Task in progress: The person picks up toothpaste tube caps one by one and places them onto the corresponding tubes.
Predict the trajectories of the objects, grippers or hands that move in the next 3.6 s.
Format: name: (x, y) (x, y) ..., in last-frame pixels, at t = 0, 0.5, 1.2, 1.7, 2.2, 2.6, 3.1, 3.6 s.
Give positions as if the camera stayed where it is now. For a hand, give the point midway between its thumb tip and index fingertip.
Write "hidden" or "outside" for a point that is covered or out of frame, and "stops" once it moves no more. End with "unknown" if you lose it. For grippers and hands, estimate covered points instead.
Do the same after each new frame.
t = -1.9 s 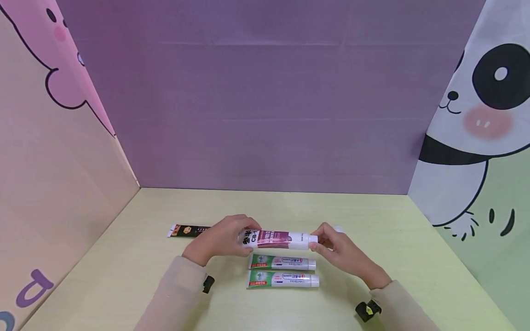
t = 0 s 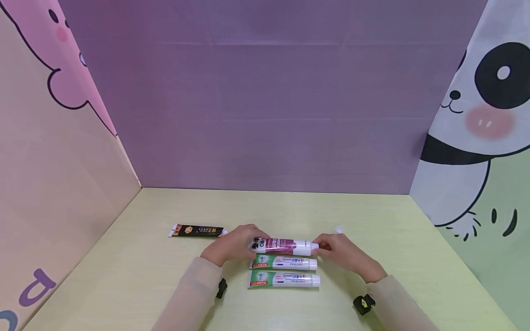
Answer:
left hand: (255, 245) (255, 245) (251, 238) (232, 232) (215, 232) (207, 233) (208, 234) unknown
right hand: (304, 248) (304, 249) (306, 242) (311, 237) (317, 233) (324, 230) (326, 229) unknown

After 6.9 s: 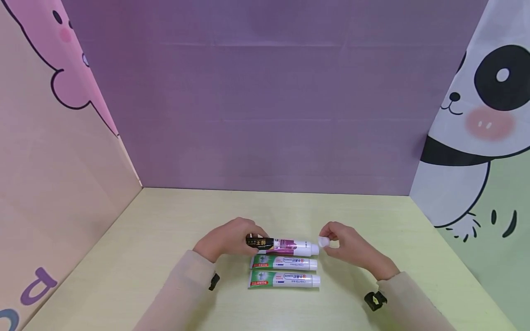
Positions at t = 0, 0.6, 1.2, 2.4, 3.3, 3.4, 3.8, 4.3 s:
black toothpaste tube: (251, 241) (259, 243) (265, 244) (270, 246) stops
small white toothpaste cap: (324, 242) (316, 244) (308, 246) (299, 249) stops
left hand: (256, 243) (262, 246) (268, 246) (275, 250) stops
right hand: (315, 241) (307, 244) (299, 246) (292, 249) (294, 246) (294, 246) (295, 243) (293, 247)

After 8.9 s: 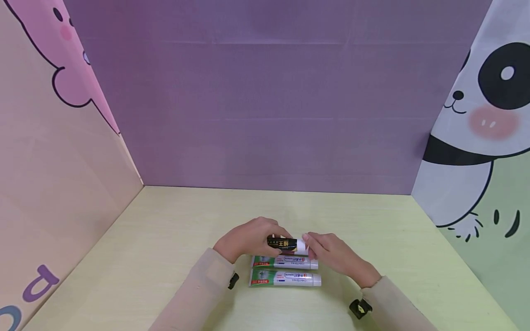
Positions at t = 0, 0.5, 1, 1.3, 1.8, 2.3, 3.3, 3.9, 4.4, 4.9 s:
black toothpaste tube: (272, 243) (272, 242) (272, 244) (272, 242) (273, 243) (272, 243) (273, 243) (275, 239) (278, 238) (282, 237)
small white toothpaste cap: (301, 246) (300, 245) (301, 247) (300, 246) (301, 246) (301, 246) (302, 245) (306, 241) (310, 239) (314, 238)
left hand: (277, 245) (277, 246) (277, 247) (277, 246) (278, 246) (278, 246) (279, 246) (272, 241) (256, 238) (250, 236)

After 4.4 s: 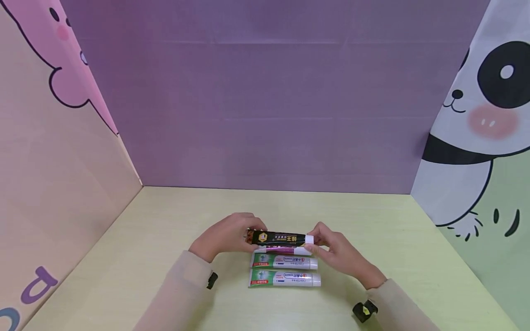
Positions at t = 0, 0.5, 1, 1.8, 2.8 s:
black toothpaste tube: (277, 238) (281, 238) (283, 229) (284, 224) hidden
small white toothpaste cap: (310, 239) (313, 239) (314, 230) (313, 225) hidden
left hand: (255, 238) (249, 236) (251, 228) (255, 222) unknown
right hand: (299, 243) (303, 241) (303, 233) (302, 227) unknown

